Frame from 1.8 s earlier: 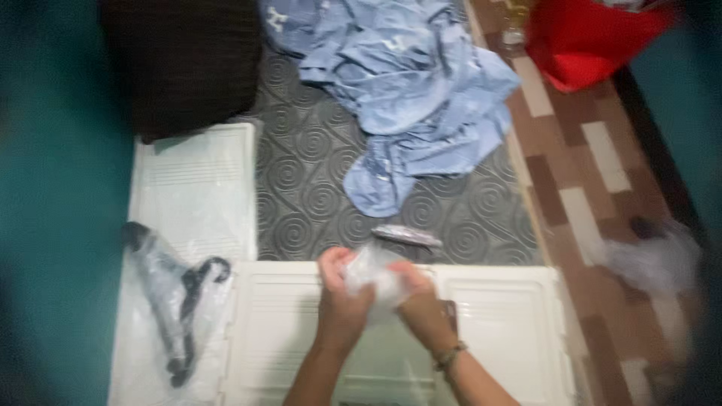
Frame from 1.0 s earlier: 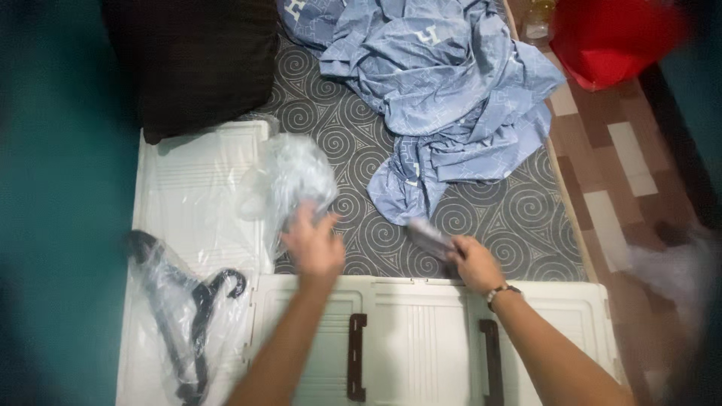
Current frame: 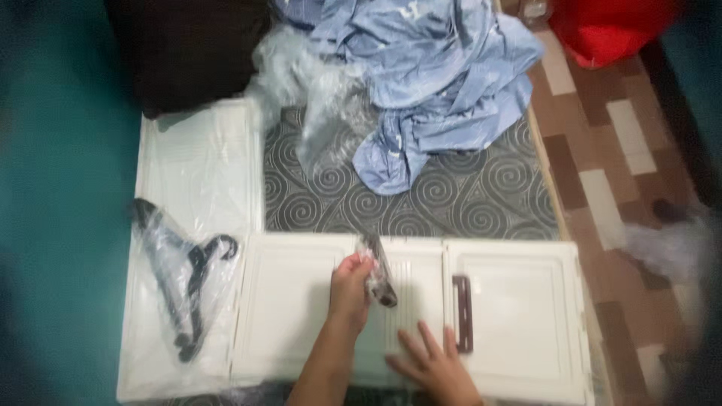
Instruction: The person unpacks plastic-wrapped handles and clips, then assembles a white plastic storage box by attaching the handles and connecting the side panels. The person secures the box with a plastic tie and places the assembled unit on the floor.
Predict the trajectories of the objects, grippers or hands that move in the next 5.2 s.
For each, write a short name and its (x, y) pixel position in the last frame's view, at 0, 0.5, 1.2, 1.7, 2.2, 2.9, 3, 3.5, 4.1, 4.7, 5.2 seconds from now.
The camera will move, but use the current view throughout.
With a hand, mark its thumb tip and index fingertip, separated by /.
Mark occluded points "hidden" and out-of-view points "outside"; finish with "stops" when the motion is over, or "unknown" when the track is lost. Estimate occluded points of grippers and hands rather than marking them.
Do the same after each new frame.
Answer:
white folding storage box: (404, 314) (431, 248) (430, 255) stops
small clear plastic packet: (377, 271) (387, 338) outside outside outside outside outside (405, 400) (376, 390) (398, 391) (406, 396)
left hand: (366, 261)/(367, 255) (372, 309)/(374, 303) (409, 366)/(402, 356) (397, 359)/(397, 362) (410, 372)/(405, 370) (438, 404)/(431, 400) (436, 404)/(430, 401) (418, 385)/(408, 383) (371, 362)/(364, 359) (410, 384)/(390, 354) (412, 394)/(399, 371)
right hand: (413, 374)/(387, 356) (443, 317)/(405, 296) (444, 356)/(437, 362) (438, 379)/(434, 370) (440, 363)/(438, 357) (435, 377)/(442, 383) (435, 376)/(442, 381) (416, 374)/(427, 381) (398, 375)/(403, 369) (424, 369)/(426, 374) (430, 363)/(435, 361)

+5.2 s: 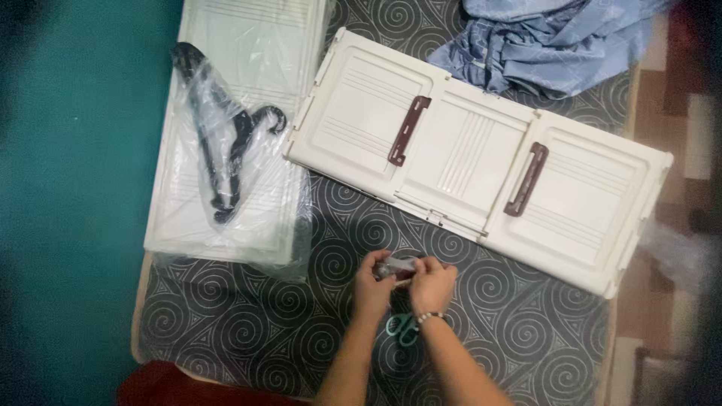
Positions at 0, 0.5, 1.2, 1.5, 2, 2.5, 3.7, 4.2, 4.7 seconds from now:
small clear plastic packet: (396, 267) (388, 262) (378, 265) (387, 269) (404, 265) (391, 264) (393, 254) (406, 251) (406, 254)
left hand: (394, 279)/(388, 257) (388, 263)/(374, 258) (375, 269)/(364, 256) (383, 276)/(377, 257) (380, 295)/(382, 278) (375, 286)/(366, 268) (367, 281)/(362, 258) (376, 279)/(365, 246) (370, 268)/(365, 259)
right hand: (418, 263)/(422, 264) (400, 272)/(411, 270) (395, 272)/(395, 250) (406, 261)/(407, 257) (428, 250)/(431, 255) (415, 260)/(407, 261) (408, 256)/(402, 260) (431, 253)/(422, 253) (430, 258)/(422, 253)

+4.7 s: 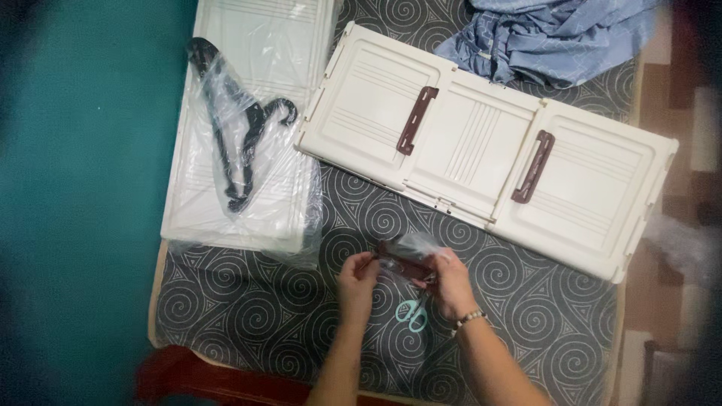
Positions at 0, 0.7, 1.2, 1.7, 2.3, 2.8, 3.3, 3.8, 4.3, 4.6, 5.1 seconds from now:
white folding storage box: (474, 145) (474, 145) (474, 145) (474, 145) (474, 145) (474, 145) (474, 145) (474, 145) (508, 148) (509, 149) (485, 208)
small clear plastic packet: (413, 250) (415, 260) (407, 274) (400, 284) (410, 330) hidden hidden hidden hidden hidden hidden
brown plastic handle: (403, 264) (408, 273) (386, 298) (372, 300) (357, 297) (332, 287) (333, 276) (346, 261) (310, 152) (288, 133) (262, 235)
brown plastic handle: hidden hidden hidden hidden (382, 295) (361, 274) (358, 256) (413, 275) (588, 300) (601, 302) (614, 309)
left hand: (377, 263)/(372, 255) (382, 272)/(378, 275) (389, 277)/(375, 264) (394, 278)/(389, 279) (372, 272)/(377, 261) (341, 250)/(350, 248) (350, 254)/(360, 244) (366, 256)/(372, 242) (330, 151)/(309, 146) (301, 137)/(289, 137) (282, 237)/(268, 228)
right hand: (436, 255)/(428, 250) (436, 268)/(428, 263) (429, 277)/(422, 276) (412, 290)/(400, 279) (407, 280)/(398, 276) (398, 258)/(387, 257) (372, 266)/(369, 255) (422, 291)/(420, 287) (580, 295)/(580, 296) (587, 293)/(591, 308) (604, 305)/(611, 315)

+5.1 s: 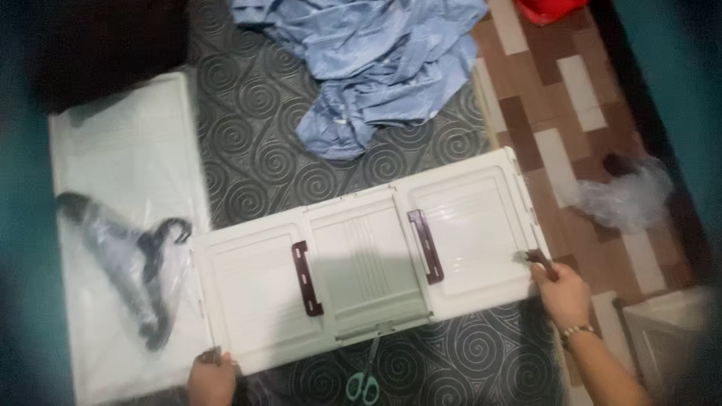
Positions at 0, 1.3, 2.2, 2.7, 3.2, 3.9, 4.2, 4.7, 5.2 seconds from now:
white folding storage box: (367, 265) (341, 305) (406, 295) (384, 298) (363, 283) (370, 257) (366, 252) (378, 263) (387, 289)
brown plastic handle: (211, 359) (224, 314) (282, 289) (286, 299) (203, 314) (205, 290) (197, 287) (192, 287) (199, 293)
brown plastic handle: (545, 267) (421, 257) (639, 226) (504, 259) (509, 245) (542, 208) (537, 205) (575, 247) (556, 230)
left hand: (231, 351)/(216, 347) (237, 308)/(234, 306) (297, 287)/(288, 282) (306, 286)/(296, 280) (220, 294)/(203, 296) (234, 282)/(221, 293) (233, 289)/(216, 284) (224, 304)/(213, 282) (218, 349)/(208, 335)
right hand: (535, 268)/(546, 272) (414, 278)/(430, 267) (594, 242)/(590, 244) (485, 271)/(484, 265) (498, 244)/(504, 243) (518, 223)/(542, 220) (524, 236)/(535, 223) (551, 273)/(565, 241) (568, 283)/(580, 261)

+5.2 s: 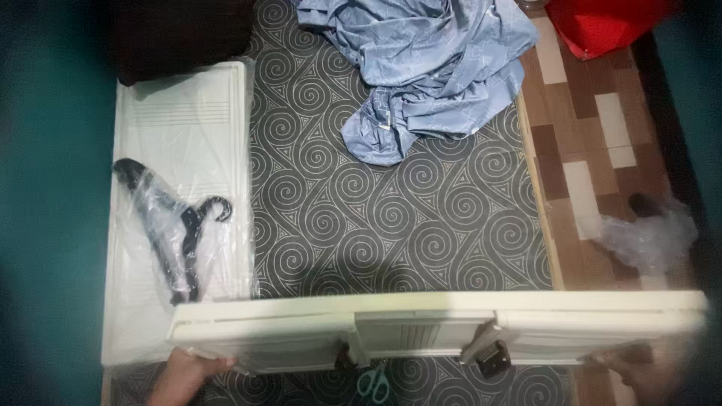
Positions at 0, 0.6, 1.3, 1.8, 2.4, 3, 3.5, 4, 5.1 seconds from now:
white folding storage box: (420, 327) (405, 289) (405, 291) (402, 301) (404, 296) (407, 295) (397, 285) (403, 285) (412, 316)
brown plastic handle: (225, 296) (234, 305) (204, 334) (109, 341) (139, 378) (161, 381) (163, 377) (160, 374) (174, 370)
brown plastic handle: (590, 287) (568, 261) hidden hidden (412, 350) (410, 359) (408, 342) (457, 334) (591, 262)
left hand: (235, 355)/(226, 340) (249, 293)/(239, 281) (234, 331)/(228, 336) (141, 343)/(120, 339) (174, 347)/(186, 316) (189, 346)/(188, 316) (188, 340)/(189, 312) (189, 338)/(192, 311) (202, 345)/(200, 305)
right hand: (597, 344)/(612, 322) (553, 276)/(560, 271) (573, 325)/(579, 324) (546, 336)/(544, 321) (429, 349)/(419, 332) (427, 343)/(418, 327) (428, 336)/(414, 318) (463, 324)/(457, 306) (621, 280)/(601, 258)

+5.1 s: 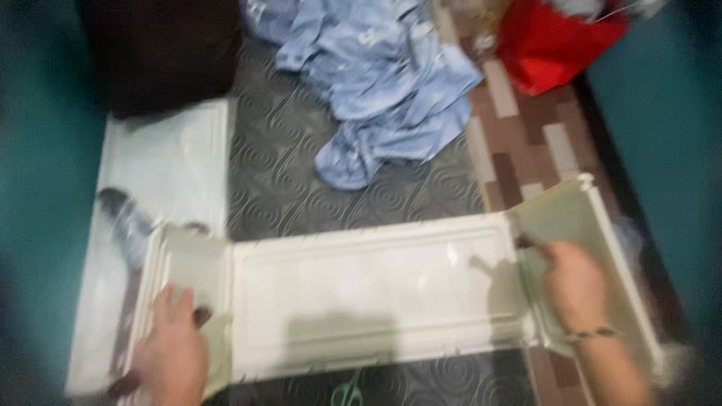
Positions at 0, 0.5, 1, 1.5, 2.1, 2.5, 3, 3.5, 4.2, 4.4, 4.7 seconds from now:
white folding storage box: (378, 297) (381, 298) (385, 302) (384, 292) (389, 295) (395, 285) (392, 282) (390, 287) (383, 303) (389, 294) (391, 293)
brown plastic handle: (160, 351) (194, 324) (202, 336) (207, 336) (247, 352) (242, 351) (234, 354) (219, 340) (180, 253) (183, 233) (240, 213)
brown plastic handle: (532, 246) (478, 349) (461, 353) (480, 335) (491, 335) hidden hidden hidden (460, 233) (455, 210) (453, 201)
left hand: (188, 329)/(188, 293) (193, 329)/(197, 300) (229, 324)/(237, 306) (233, 327)/(240, 315) (267, 345)/(278, 320) (263, 346)/(276, 318) (254, 345)/(263, 316) (230, 343)/(251, 305) (206, 265)/(227, 254) (203, 245)/(217, 239) (267, 225)/(284, 216)
right hand: (557, 259)/(541, 242) (478, 345)/(472, 326) (464, 350)/(453, 329) (456, 340)/(448, 318) (462, 336)/(461, 325) (459, 332)/(452, 310) (465, 325)/(464, 302) (475, 320)/(468, 290) (465, 235)/(474, 229) (467, 207)/(468, 208) (445, 209)/(464, 201)

